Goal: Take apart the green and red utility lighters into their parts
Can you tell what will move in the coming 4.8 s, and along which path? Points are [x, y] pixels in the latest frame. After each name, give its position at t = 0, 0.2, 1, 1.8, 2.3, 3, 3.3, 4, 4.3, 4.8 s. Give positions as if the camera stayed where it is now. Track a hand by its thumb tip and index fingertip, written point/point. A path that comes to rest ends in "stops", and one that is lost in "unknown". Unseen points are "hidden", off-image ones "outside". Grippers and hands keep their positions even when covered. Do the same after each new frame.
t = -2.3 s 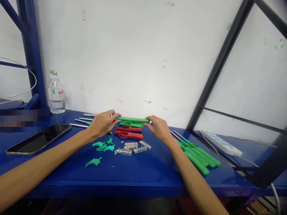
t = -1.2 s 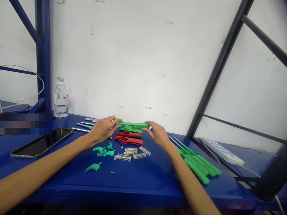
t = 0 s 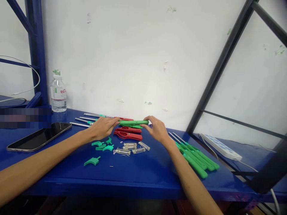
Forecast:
green utility lighter: [133, 122] [131, 124] [132, 124] [132, 127] [132, 127] [132, 127] [130, 124] [127, 124] stops
left hand: [118, 122]/[119, 124] [118, 123]/[119, 124] [118, 124]/[119, 125] [118, 125]/[120, 126] [118, 125]/[119, 127] [118, 125]/[118, 127] [117, 121]/[116, 123] [111, 116]/[112, 118] stops
right hand: [143, 123]/[144, 123] [143, 121]/[142, 123] [140, 125]/[140, 123] [140, 131]/[142, 127] [140, 132]/[143, 129] [140, 132]/[142, 129] [139, 127]/[139, 125] [140, 125]/[141, 127] stops

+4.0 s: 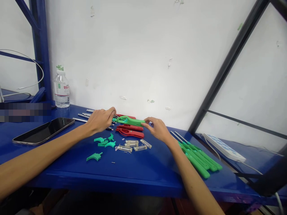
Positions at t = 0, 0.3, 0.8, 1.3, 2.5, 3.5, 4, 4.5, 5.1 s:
left hand: [113, 113]/[114, 115] [114, 113]/[114, 115] [114, 114]/[114, 116] [114, 114]/[114, 116] [122, 125]/[121, 120] [123, 126]/[121, 121] [123, 126]/[122, 118] stops

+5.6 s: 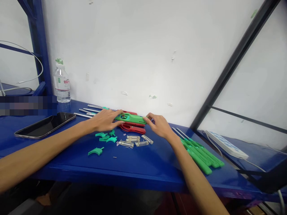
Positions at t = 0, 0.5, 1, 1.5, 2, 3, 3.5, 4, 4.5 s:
green utility lighter: [130, 118] [129, 119] [129, 118] [129, 118] [129, 118] [130, 118] [131, 117] [122, 163] [123, 156]
metal lighter wand with teal collar: hidden hidden hidden hidden hidden hidden hidden [47, 157] [63, 145]
left hand: [124, 121]/[124, 114] [124, 121]/[124, 114] [124, 121]/[124, 114] [124, 121]/[123, 115] [125, 121]/[124, 114] [125, 121]/[123, 114] [125, 120]/[124, 114] [107, 167]/[107, 158] [106, 155]/[112, 151]
right hand: [144, 118]/[145, 122] [144, 118]/[146, 122] [143, 118]/[145, 122] [143, 118]/[145, 122] [143, 118]/[145, 122] [143, 118]/[143, 118] [140, 121]/[142, 117] [135, 171]/[135, 159] [136, 163]/[135, 153]

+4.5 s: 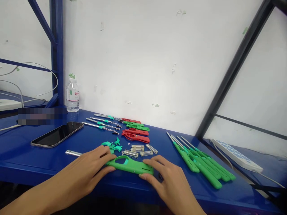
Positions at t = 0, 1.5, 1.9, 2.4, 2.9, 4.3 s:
green utility lighter: [129, 165] [127, 171] stops
small red-handled screwdriver: hidden [160, 159] [158, 158] [157, 153] [157, 156] [154, 151]
metal lighter wand with teal collar: [74, 153] [69, 162] stops
left hand: [112, 165]/[117, 160] [111, 172]/[113, 165] stops
right hand: [141, 173]/[140, 163] [165, 129]/[158, 155] [161, 128]/[157, 153] [160, 131]/[158, 147] [160, 138]/[163, 148] [157, 136]/[154, 137]

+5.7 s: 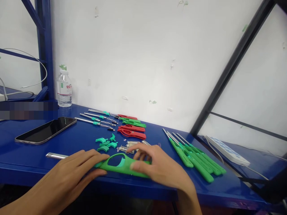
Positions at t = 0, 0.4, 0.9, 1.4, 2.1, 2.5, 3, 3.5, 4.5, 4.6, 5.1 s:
green utility lighter: [124, 165] [125, 163] [121, 159] [124, 164] [122, 159] [125, 163] [125, 161] [126, 163] stops
green lighter casing half: hidden hidden hidden hidden hidden [145, 138] [169, 154] [163, 143] stops
metal lighter wand with teal collar: [57, 156] [52, 170] [51, 166] [97, 165] [98, 159] [97, 163] [98, 163] [98, 164] [99, 165] [99, 164] [99, 159]
left hand: [102, 175]/[108, 156] [96, 172]/[112, 158] [102, 161]/[109, 155] [105, 165]/[108, 161] [106, 159]/[107, 156] [107, 164]/[106, 162] [106, 163]/[108, 162] [105, 165]/[107, 163] [107, 165]/[108, 164] [106, 166]/[108, 164] [107, 159]/[110, 157]
right hand: [126, 165]/[126, 155] [125, 170]/[130, 164] [125, 159]/[123, 159] [116, 181]/[119, 161] [117, 171]/[120, 154] [140, 145]/[141, 136] [161, 141]/[167, 141] [144, 159]/[140, 159] [140, 163]/[140, 159] [141, 164]/[140, 159] [140, 161]/[140, 159]

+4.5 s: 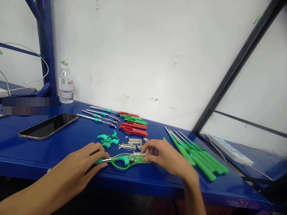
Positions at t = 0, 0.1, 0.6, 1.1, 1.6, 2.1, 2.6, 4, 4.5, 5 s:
green utility lighter: [127, 161] [128, 161] [128, 160] [132, 160] [132, 160] [132, 160] [132, 160] [131, 158] stops
clear lighter fuel tank: [139, 155] [140, 156] [140, 154] [140, 153] [143, 144] [140, 145] [138, 149] [143, 146] stops
metal lighter wand with teal collar: [100, 161] [101, 160] [101, 155] [74, 155] [74, 155] [74, 155] [74, 155] hidden [73, 143] [79, 138]
left hand: [108, 162]/[110, 160] [108, 162]/[110, 160] [108, 156]/[112, 154] [118, 154]/[127, 152] [118, 143]/[135, 145] [129, 146]/[133, 145] [130, 147]/[131, 153] unknown
right hand: [142, 160]/[142, 156] [142, 161]/[141, 156] [142, 158]/[142, 156] [142, 158]/[138, 154] [146, 147]/[140, 144] [143, 147]/[139, 146] [141, 151]/[135, 148] [142, 166]/[143, 156] stops

